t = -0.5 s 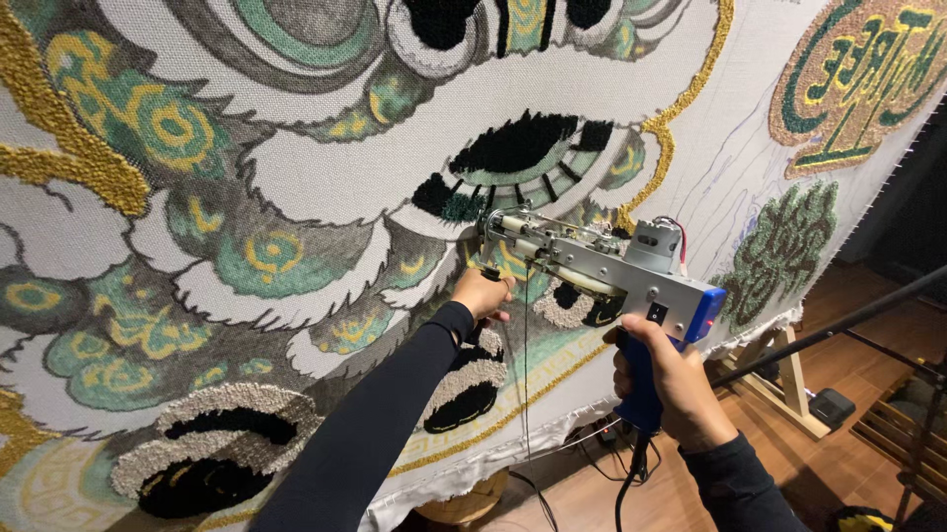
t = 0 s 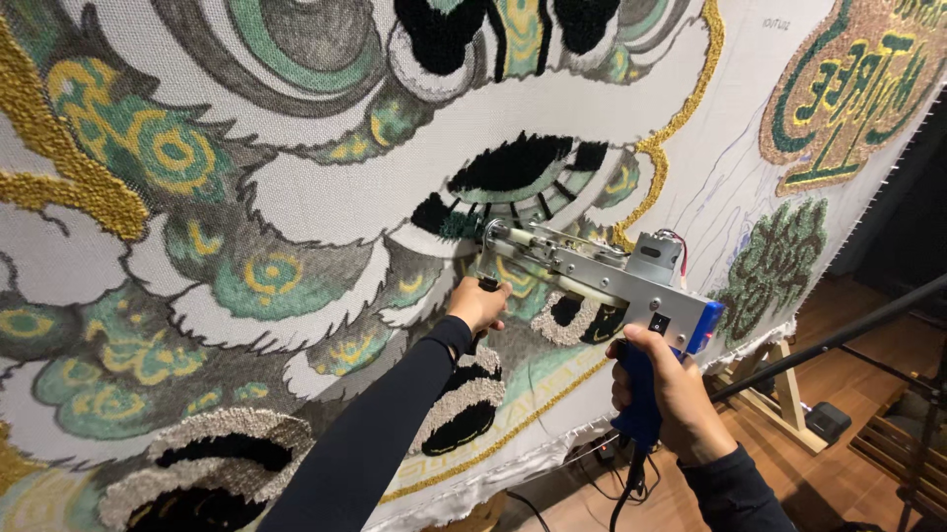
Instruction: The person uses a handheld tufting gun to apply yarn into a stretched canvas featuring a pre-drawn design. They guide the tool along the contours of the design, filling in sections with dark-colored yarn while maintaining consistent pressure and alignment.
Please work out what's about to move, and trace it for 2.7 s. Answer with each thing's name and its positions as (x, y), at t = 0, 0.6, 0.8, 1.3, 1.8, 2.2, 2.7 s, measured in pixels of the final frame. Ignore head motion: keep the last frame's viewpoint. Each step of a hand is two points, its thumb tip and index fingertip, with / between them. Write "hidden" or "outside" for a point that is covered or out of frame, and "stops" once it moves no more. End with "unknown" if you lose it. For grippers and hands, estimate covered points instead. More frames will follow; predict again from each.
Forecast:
silver tufting gun with blue handle: (618, 291) (625, 283) (631, 279) (654, 287) (704, 298) (694, 309) (674, 309)
left hand: (511, 283)/(502, 306) (514, 278)/(504, 293) (515, 273)/(506, 295) (546, 285)/(532, 274) (577, 299)/(583, 299) (573, 304)/(576, 307) (554, 322)/(564, 325)
right hand: (631, 332)/(615, 355) (639, 324)/(620, 349) (641, 323)/(620, 349) (676, 331)/(636, 343) (751, 357)/(691, 347) (738, 362)/(682, 358) (717, 358)/(669, 367)

